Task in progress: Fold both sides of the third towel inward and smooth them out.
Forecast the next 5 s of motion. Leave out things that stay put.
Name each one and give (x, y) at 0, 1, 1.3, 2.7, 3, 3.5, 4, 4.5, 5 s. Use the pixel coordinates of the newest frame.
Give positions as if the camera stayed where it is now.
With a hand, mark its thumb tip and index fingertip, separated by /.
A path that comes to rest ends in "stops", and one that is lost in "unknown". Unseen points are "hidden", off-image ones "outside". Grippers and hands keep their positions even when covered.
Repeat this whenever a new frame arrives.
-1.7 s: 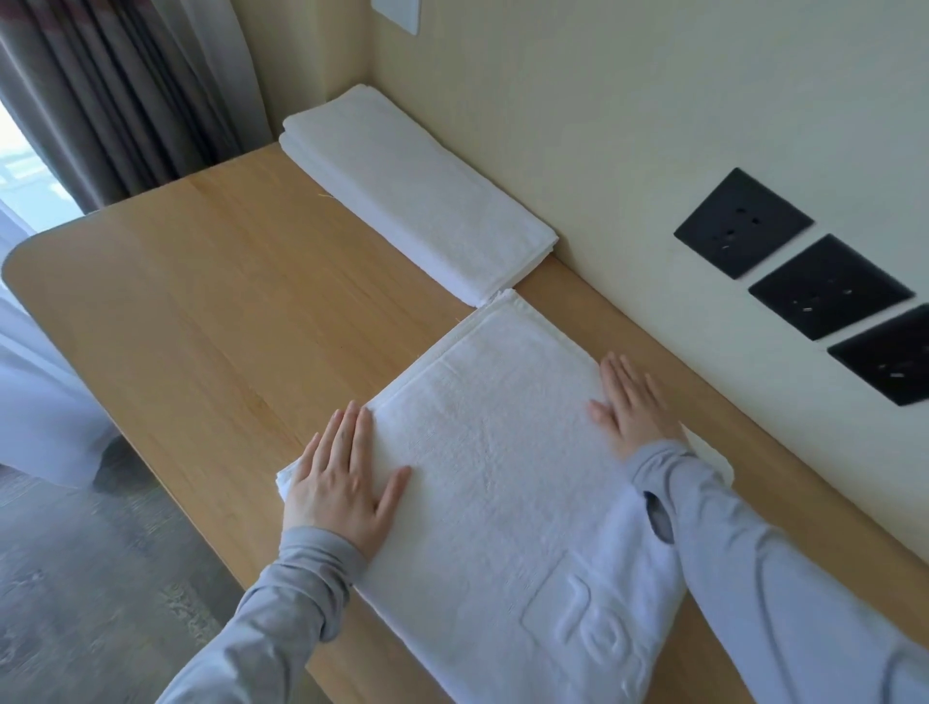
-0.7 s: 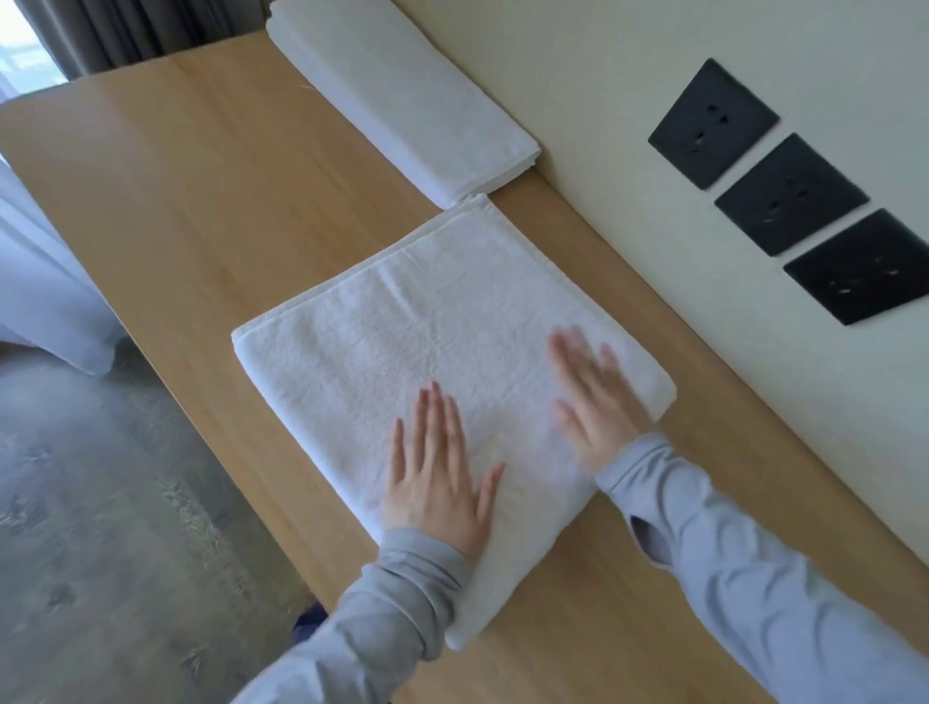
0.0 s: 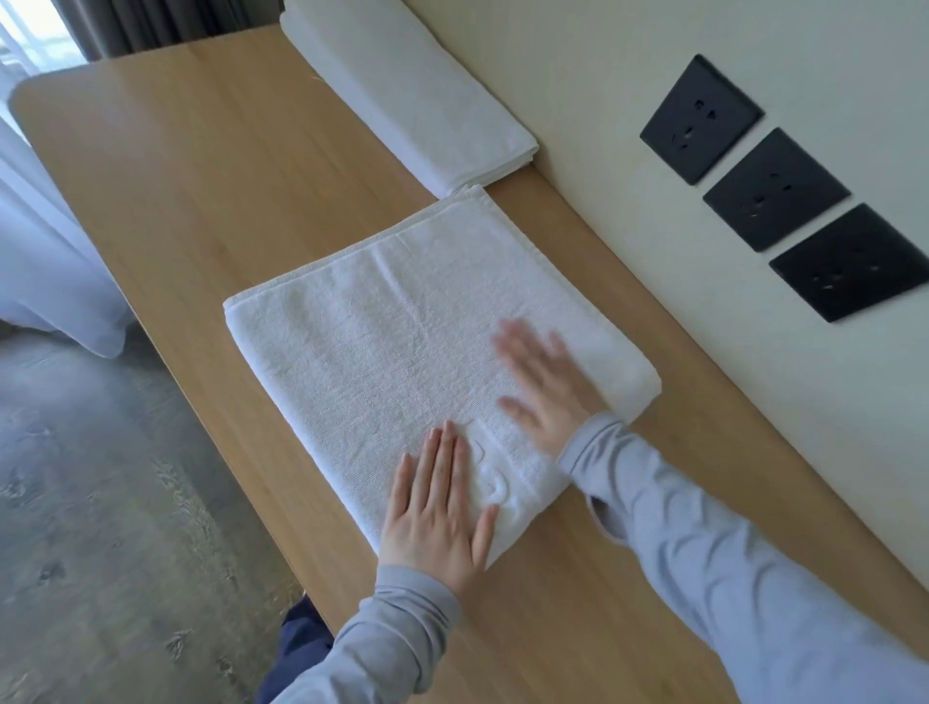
white towel with embossed logo: (443, 363) (437, 376) (434, 368) (614, 516) (621, 512) (621, 512) (621, 512) (621, 512) (605, 532)
left hand: (489, 497)/(451, 447) (337, 389)/(314, 424) (323, 382)/(309, 422) (535, 394)/(533, 349) (564, 458)/(558, 417) (567, 447)/(556, 408) (608, 392)/(608, 333) (496, 488)/(503, 433) (362, 525)/(448, 444)
right hand: (494, 391)/(496, 339) (521, 279)/(565, 280) (525, 278)/(573, 274) (707, 581)/(765, 596) (600, 492)/(645, 462) (596, 448)/(629, 411) (733, 513)/(775, 501) (592, 658)/(629, 618) outside/(614, 661)

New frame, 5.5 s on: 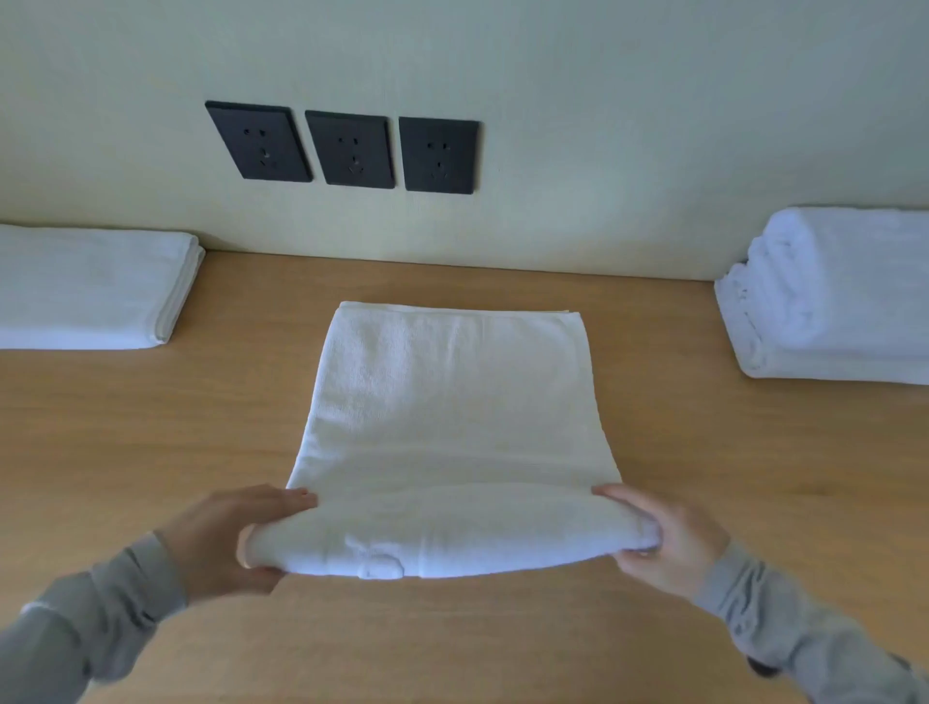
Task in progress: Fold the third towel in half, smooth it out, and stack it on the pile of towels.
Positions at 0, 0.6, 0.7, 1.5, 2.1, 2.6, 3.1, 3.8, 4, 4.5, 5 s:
white towel with embossed logo: (454, 450) (455, 354) (457, 352) (455, 355) (455, 355) (455, 355) (455, 355) (455, 355) (463, 359) (456, 363) (458, 367)
left hand: (280, 573)/(320, 510) (315, 270)/(324, 303) (320, 264)/(324, 303) (458, 324)/(443, 287) (394, 336)/(367, 287) (426, 369)/(409, 302) (372, 424)/(366, 325) (450, 373)/(440, 317) (337, 312)/(301, 310) (328, 314)/(315, 337) (327, 281)/(321, 295)
right hand: (616, 553)/(588, 499) (590, 304)/(588, 310) (583, 297)/(581, 307) (561, 284)/(568, 255) (507, 339)/(519, 297) (488, 375)/(507, 315) (546, 426)/(549, 335) (493, 397)/(508, 324) (591, 331)/(615, 322) (587, 328)/(589, 354) (573, 290)/(578, 311)

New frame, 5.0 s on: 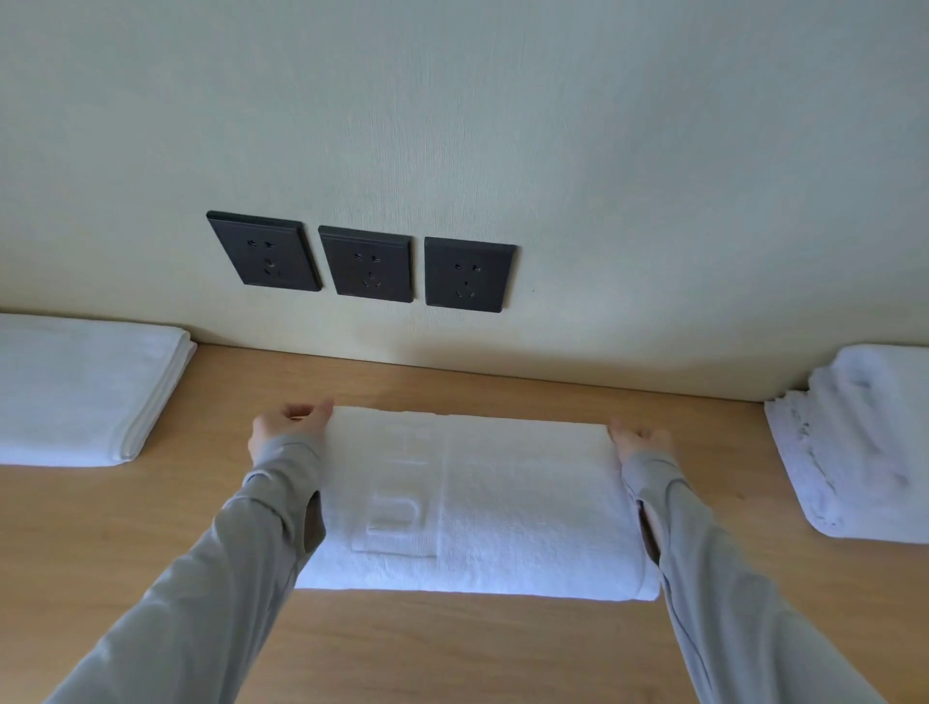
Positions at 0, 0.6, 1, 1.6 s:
left hand: (328, 397)/(320, 411) (438, 472)/(419, 407) (360, 473)/(337, 413) (345, 633)/(349, 485)
right hand: (610, 417)/(613, 438) (484, 477)/(496, 432) (560, 492)/(581, 439) (538, 597)/(575, 481)

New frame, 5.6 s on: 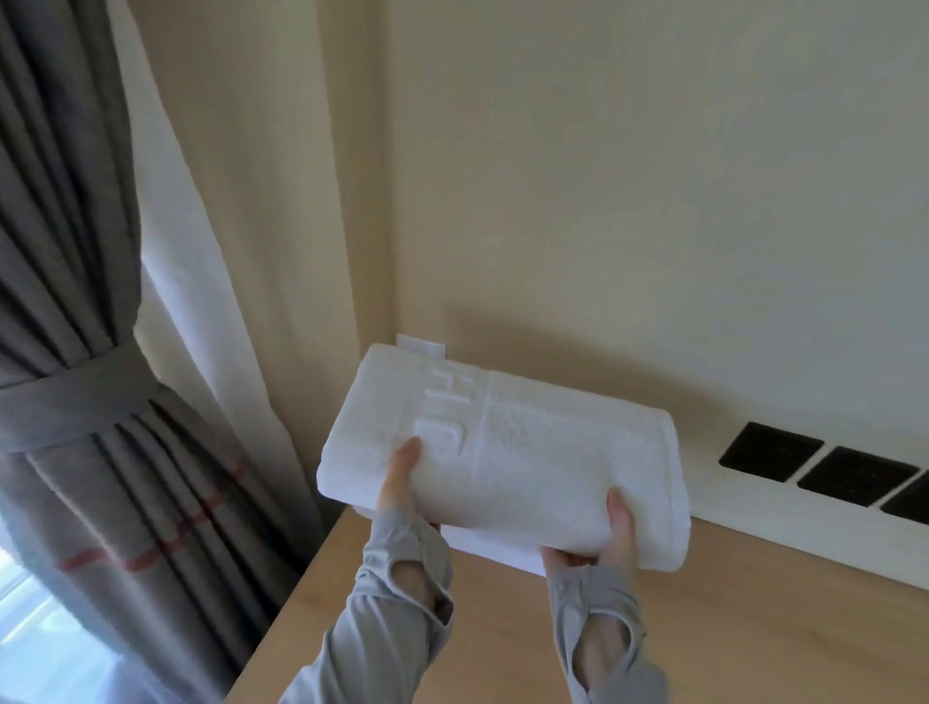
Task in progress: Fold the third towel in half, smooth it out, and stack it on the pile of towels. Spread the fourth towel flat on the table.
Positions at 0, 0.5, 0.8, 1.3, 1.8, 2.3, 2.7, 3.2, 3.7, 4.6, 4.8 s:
white towel with embossed logo: (505, 453) (486, 448) (478, 475) (479, 474) (485, 450) (487, 468) (485, 471) (470, 463) stops
left hand: (423, 438)/(414, 457) (429, 445)/(422, 452) (420, 467)/(419, 481) (393, 445)/(395, 469) (408, 404)/(399, 424) (411, 415)/(387, 442) (404, 422)/(382, 441) (436, 442)/(435, 409) (411, 511)/(427, 431) (534, 483)/(549, 437) (619, 487)/(634, 442)

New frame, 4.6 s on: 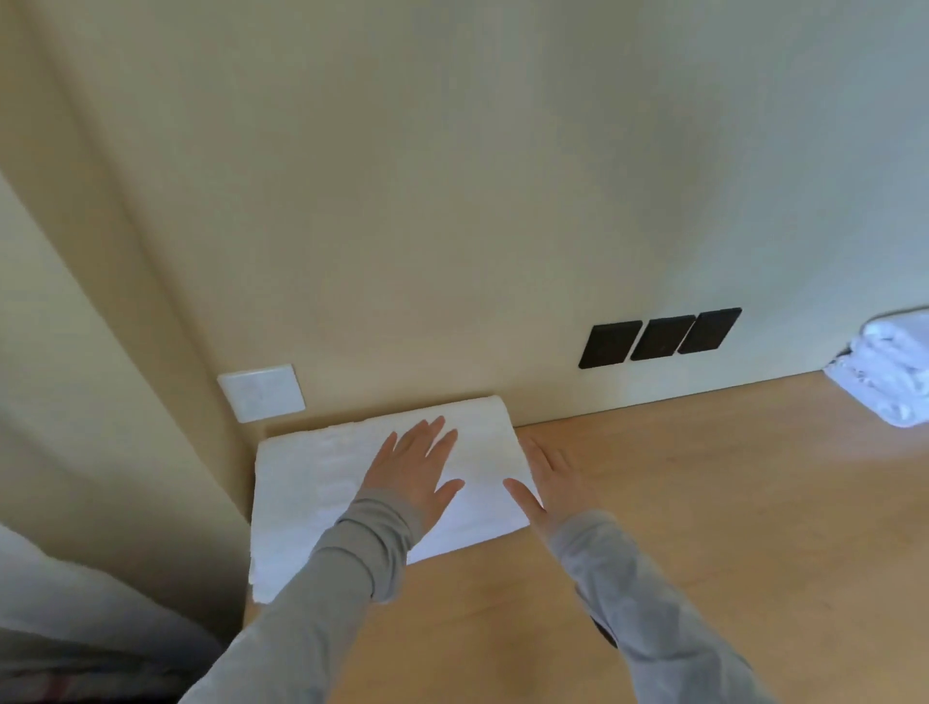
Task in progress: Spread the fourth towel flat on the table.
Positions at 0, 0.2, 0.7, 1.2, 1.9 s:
left hand: (461, 469)/(453, 417) (540, 436)/(532, 388) outside outside outside
right hand: (505, 473)/(519, 426) (602, 444)/(618, 398) outside outside outside

